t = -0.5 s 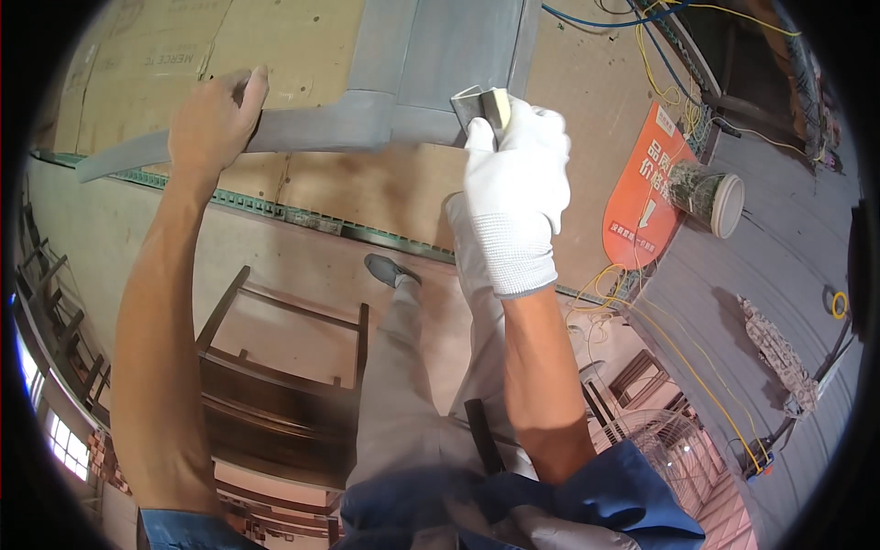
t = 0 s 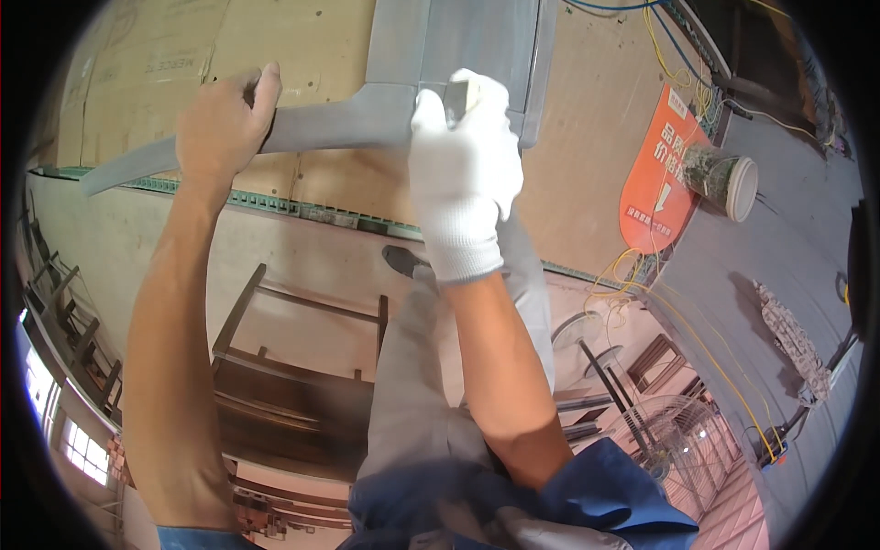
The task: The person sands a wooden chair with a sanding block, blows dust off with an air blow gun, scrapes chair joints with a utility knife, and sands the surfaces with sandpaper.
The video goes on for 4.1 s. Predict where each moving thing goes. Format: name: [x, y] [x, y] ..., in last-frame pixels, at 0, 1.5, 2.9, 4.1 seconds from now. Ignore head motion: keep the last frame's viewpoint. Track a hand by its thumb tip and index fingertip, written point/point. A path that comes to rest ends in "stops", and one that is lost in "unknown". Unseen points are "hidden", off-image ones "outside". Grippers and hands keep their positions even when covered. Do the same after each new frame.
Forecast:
grey wooden chair: [447, 39] [388, 35] [428, 35] [426, 33]
sanding block: [461, 99] [386, 93] [536, 138] [526, 118]
left hand: [272, 68]/[256, 99] [233, 69]/[222, 105] [255, 81]/[241, 110] [251, 95]/[243, 113]
right hand: [426, 102]/[458, 87] [393, 129]/[395, 104] [523, 144]/[540, 129] [510, 125]/[530, 106]

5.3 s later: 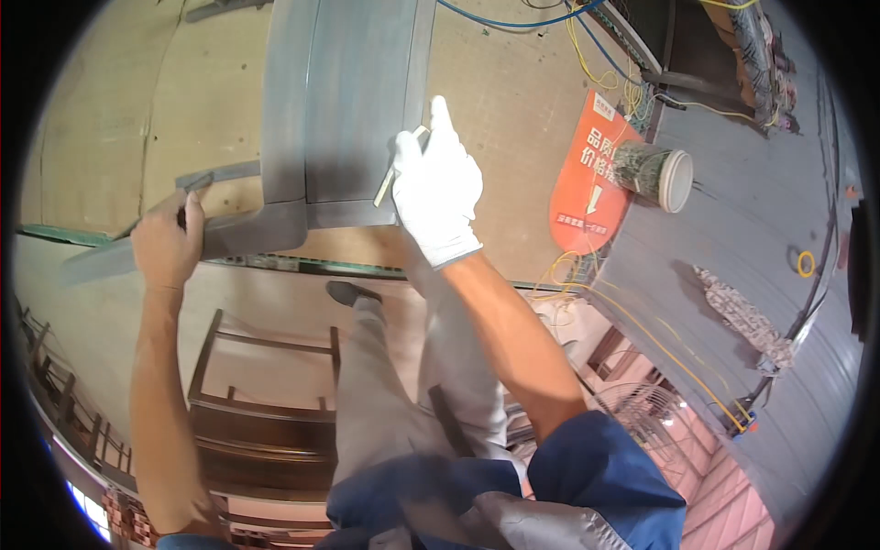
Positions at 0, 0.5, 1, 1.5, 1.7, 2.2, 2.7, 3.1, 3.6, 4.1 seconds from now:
grey wooden chair: [341, 96] [341, 101] [348, 76] [377, 52] [370, 54] outside outside outside outside outside
sanding block: [397, 168] [386, 171] [389, 204] outside outside outside outside outside outside [526, 0]
left hand: [190, 196]/[183, 214] [196, 189]/[190, 204] [201, 190]/[194, 207] [218, 233]/[210, 240] [213, 247]/[211, 254] outside outside outside outside outside
right hand: [401, 139]/[432, 117] [414, 133]/[419, 136] [409, 159]/[417, 159] outside outside outside outside outside outside outside

